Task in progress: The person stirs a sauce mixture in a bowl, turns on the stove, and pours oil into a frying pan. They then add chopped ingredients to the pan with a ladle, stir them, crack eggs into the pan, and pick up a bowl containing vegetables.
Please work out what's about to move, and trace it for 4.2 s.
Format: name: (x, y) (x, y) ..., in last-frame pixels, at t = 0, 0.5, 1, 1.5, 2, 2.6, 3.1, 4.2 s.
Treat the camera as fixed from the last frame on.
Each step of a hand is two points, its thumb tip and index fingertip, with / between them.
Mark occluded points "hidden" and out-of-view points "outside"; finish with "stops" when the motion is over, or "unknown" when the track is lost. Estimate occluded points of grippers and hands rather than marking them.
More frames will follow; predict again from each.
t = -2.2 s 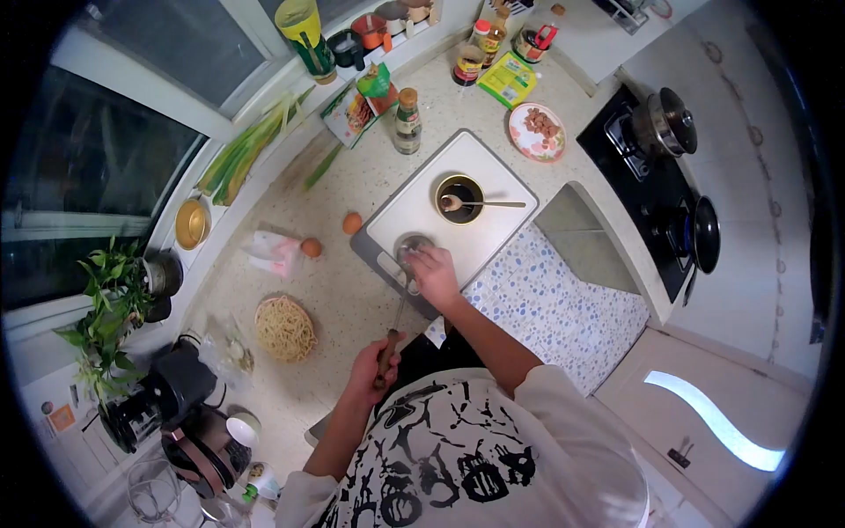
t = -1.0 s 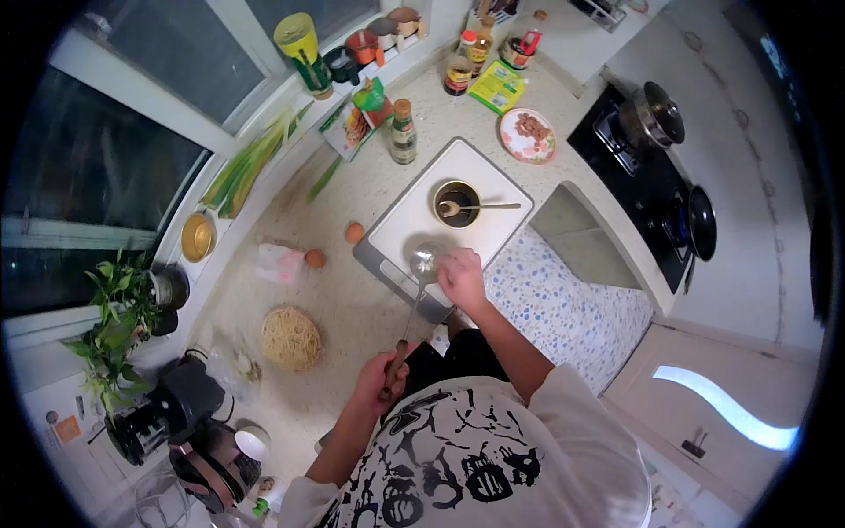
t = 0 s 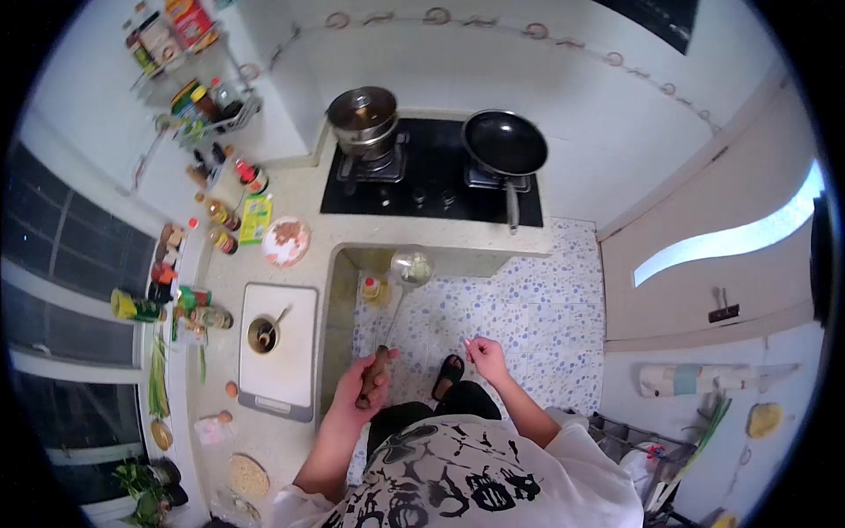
metal spatula with wooden handle: (395, 321) (461, 191) (482, 147) (482, 144) (466, 154) (482, 144) (475, 155) (491, 152)
left hand: (370, 357)/(394, 354) (448, 205)/(465, 211) (483, 156)/(475, 166) (476, 155)/(469, 150) (455, 161)/(452, 154) (477, 149)/(470, 148) (470, 159)/(462, 157) (492, 155)/(484, 154)
right hand: (465, 341)/(468, 353) (522, 313)/(523, 321) (512, 246)/(518, 236) (516, 232)/(518, 228) (515, 229)/(505, 230) stops

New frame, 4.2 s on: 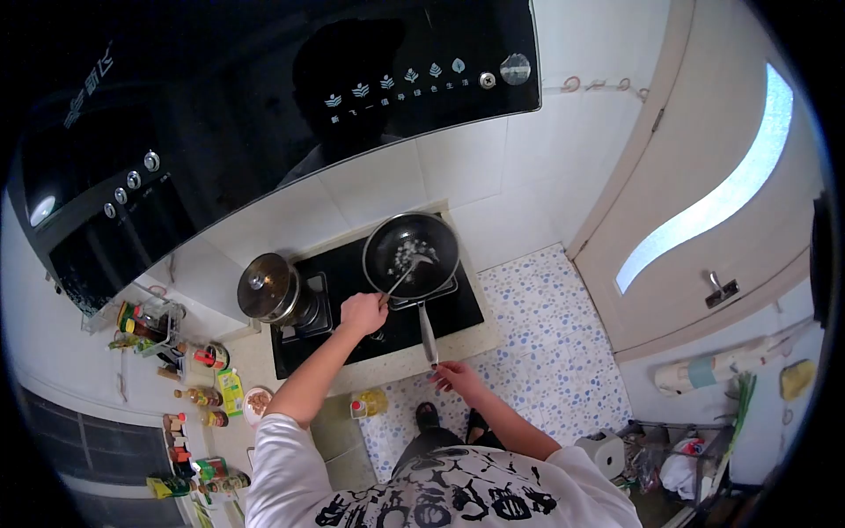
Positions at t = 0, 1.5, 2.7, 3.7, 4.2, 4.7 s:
metal spatula with wooden handle: (393, 286) (372, 312) (375, 301) stops
brown egg: outside outside outside outside outside (288, 526)
left hand: (385, 306)/(379, 304) (362, 337)/(355, 327) (363, 350)/(345, 333) outside outside outside
right hand: (439, 366)/(431, 370) (440, 372)/(433, 376) (429, 396)/(428, 401) (328, 515)/(329, 509) outside outside/(273, 527)

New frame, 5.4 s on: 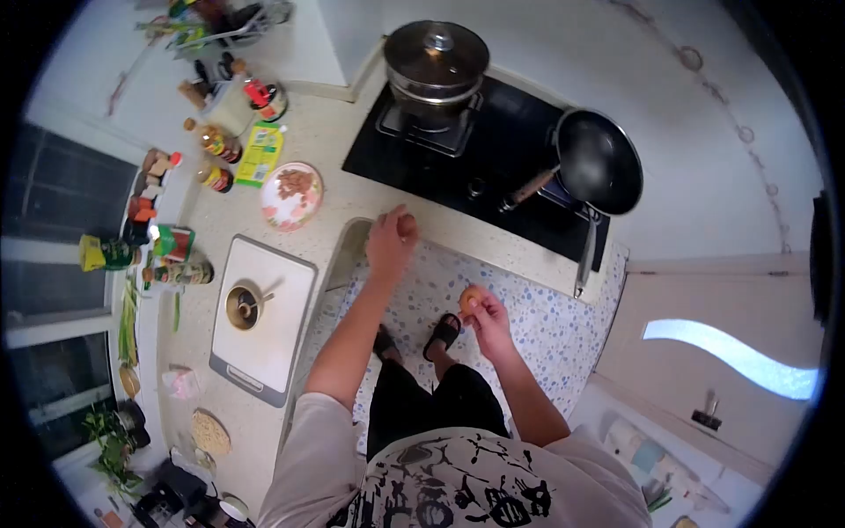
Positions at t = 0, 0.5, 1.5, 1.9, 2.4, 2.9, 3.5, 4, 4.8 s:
brown egg: (470, 300) (522, 264) hidden hidden (578, 317) (599, 307) (596, 306) (627, 292) (624, 175)
brown egg: (407, 226) (428, 210) (423, 214) (425, 207) (425, 208) (425, 208) (425, 208) (425, 208) hidden
left hand: (414, 233)/(405, 208) (431, 217)/(431, 192) (430, 212)/(431, 190) (432, 214)/(433, 187) (489, 247)/(500, 223) (531, 287)/(542, 272) (531, 290)/(537, 275) (603, 318)/(621, 298) (641, 178)/(639, 175)
right hand: (471, 301)/(466, 290) (518, 256)/(521, 256) (502, 203)/(517, 202) (505, 221)/(521, 217) (577, 314)/(590, 313) (602, 305)/(614, 303) (602, 303)/(612, 302) (650, 292)/(640, 290) (650, 178)/(643, 177)

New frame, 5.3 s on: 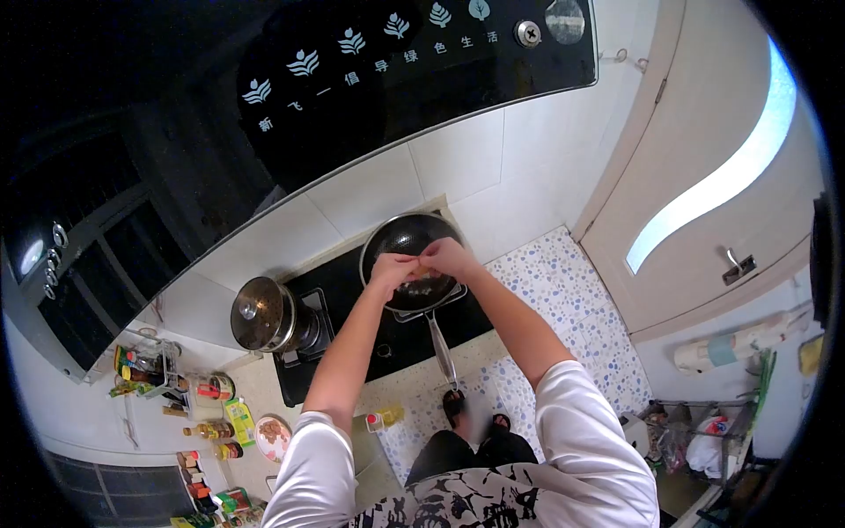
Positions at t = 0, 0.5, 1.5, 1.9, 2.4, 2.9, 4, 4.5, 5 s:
brown egg: (420, 269) (419, 271) (418, 274) (418, 270) (411, 262) (401, 230) (384, 351) (346, 469) outside
brown egg: (340, 398) (340, 398) (340, 398) (340, 398) (340, 398) (340, 398) (340, 398) (340, 398) (355, 463)
left hand: (419, 261)/(419, 261) (420, 265)/(420, 267) (418, 271)/(419, 272) (419, 280)/(415, 270) (413, 271)/(411, 253) (393, 245)/(395, 232) (389, 353)/(389, 342) (352, 470)/(342, 462) outside
right hand: (421, 261)/(422, 262) (417, 267)/(422, 267) (417, 271)/(420, 270) (422, 278)/(423, 269) (427, 266)/(420, 260) (416, 238)/(412, 229) (395, 360)/(383, 341) (356, 418)/(348, 406) (335, 405)/(331, 403)

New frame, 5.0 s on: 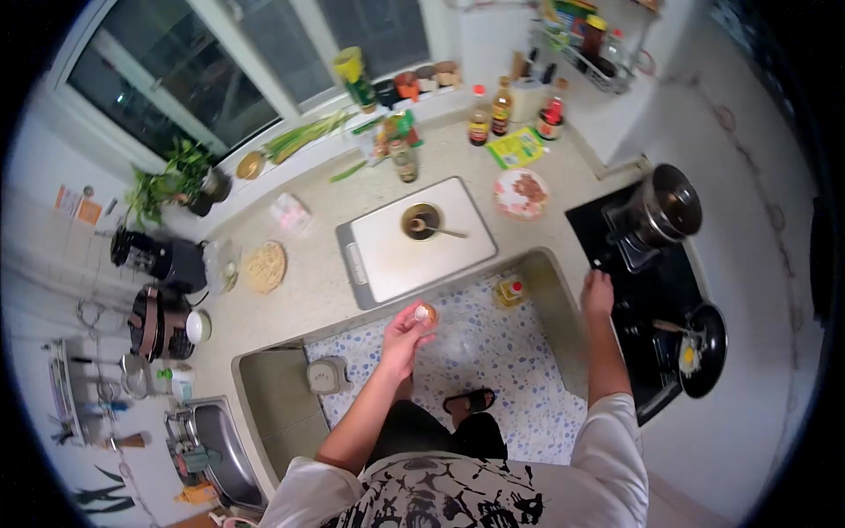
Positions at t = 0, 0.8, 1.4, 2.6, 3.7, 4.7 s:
brown egg: (425, 315) (198, 277) hidden hidden hidden hidden
brown egg: (526, 303) (390, 330) (389, 330) (621, 460) (636, 475) (728, 370)
left hand: (428, 321)/(421, 301) (199, 276)/(196, 279) (199, 256)/(195, 256) (593, 411)/(613, 398) (602, 438)/(621, 430) (733, 373)/(727, 366)
right hand: (592, 280)/(593, 275) (392, 325)/(390, 321) (389, 323)/(389, 318) (621, 457)/(631, 461) (641, 481)/(644, 470) (736, 377)/(735, 370)

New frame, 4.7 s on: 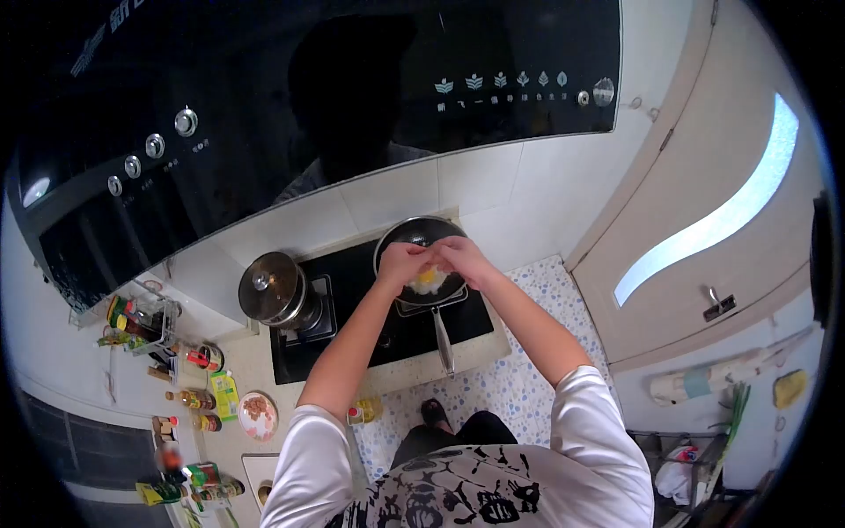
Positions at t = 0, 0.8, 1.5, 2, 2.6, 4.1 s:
brown egg: (430, 256) (430, 250) hidden hidden hidden outside
left hand: (433, 252)/(427, 256) (430, 253)/(425, 257) (425, 224)/(413, 206) (434, 210)/(424, 187) (427, 245)/(424, 241) outside
right hand: (439, 247)/(431, 247) (432, 251)/(427, 249) (437, 223)/(426, 205) (449, 211)/(437, 193) (444, 228)/(434, 217) outside

